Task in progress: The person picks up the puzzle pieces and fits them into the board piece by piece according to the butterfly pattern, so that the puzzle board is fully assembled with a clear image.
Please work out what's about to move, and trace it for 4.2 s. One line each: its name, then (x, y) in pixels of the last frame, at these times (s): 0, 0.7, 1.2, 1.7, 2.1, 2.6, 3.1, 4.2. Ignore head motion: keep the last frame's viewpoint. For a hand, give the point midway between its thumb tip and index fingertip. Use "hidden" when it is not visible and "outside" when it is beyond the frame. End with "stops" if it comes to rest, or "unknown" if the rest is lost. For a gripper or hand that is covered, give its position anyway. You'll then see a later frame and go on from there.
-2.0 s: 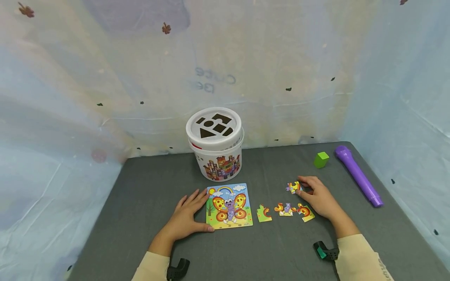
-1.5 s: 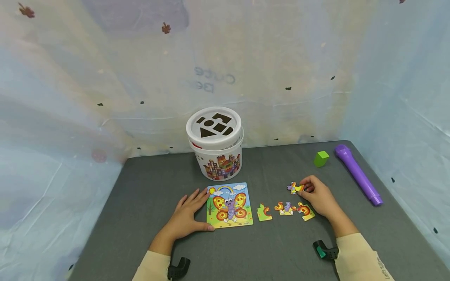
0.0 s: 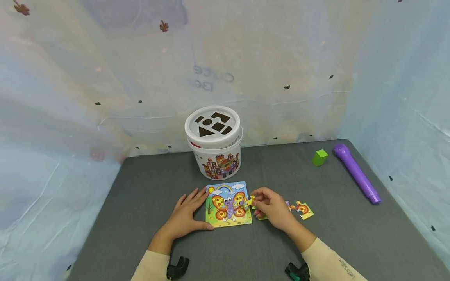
yellow upper-wing puzzle piece: (247, 202) (239, 199) stops
right hand: (249, 200) (239, 199) (232, 216) (230, 216) (229, 218) (230, 217) (230, 217) (259, 199)

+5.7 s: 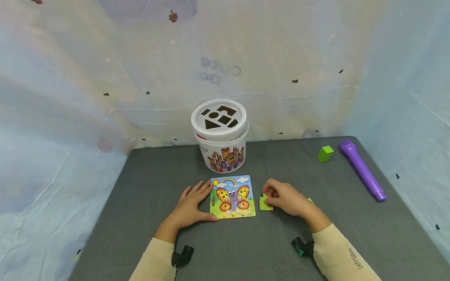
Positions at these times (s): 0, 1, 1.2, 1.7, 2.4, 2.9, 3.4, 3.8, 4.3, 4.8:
green corner puzzle piece: (266, 203) (234, 206) (228, 208) (224, 207) (221, 209) stops
right hand: (262, 198) (233, 204) (230, 207) (225, 205) (219, 213) (216, 217) stops

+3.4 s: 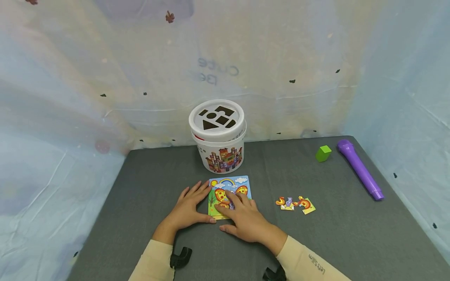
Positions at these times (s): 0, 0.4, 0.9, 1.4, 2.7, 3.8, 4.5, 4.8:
purple butterfly-body puzzle piece: (286, 203) (286, 203) (286, 203) (286, 203) (286, 203) (286, 203) (277, 199) (262, 202)
right hand: (214, 218) (214, 218) (215, 217) (214, 218) (255, 186) (287, 201) (280, 198) (265, 201)

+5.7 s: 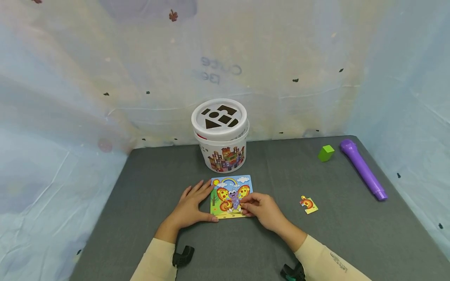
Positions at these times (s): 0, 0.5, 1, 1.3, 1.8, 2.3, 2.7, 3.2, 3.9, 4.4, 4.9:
right hand: (238, 206) (237, 206) (229, 224) (229, 226) (235, 213) (265, 198) (299, 183) (315, 181) (305, 205) (305, 204) (307, 208)

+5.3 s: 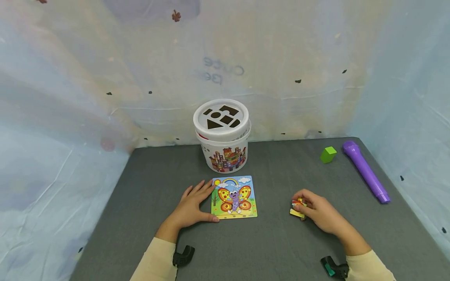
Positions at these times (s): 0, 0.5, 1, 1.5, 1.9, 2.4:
orange lower-wing corner puzzle piece: (299, 208) (272, 210) (248, 207) (247, 205) (247, 206) hidden
right hand: (292, 204) (271, 207) (250, 206) (249, 203) (247, 210) unknown

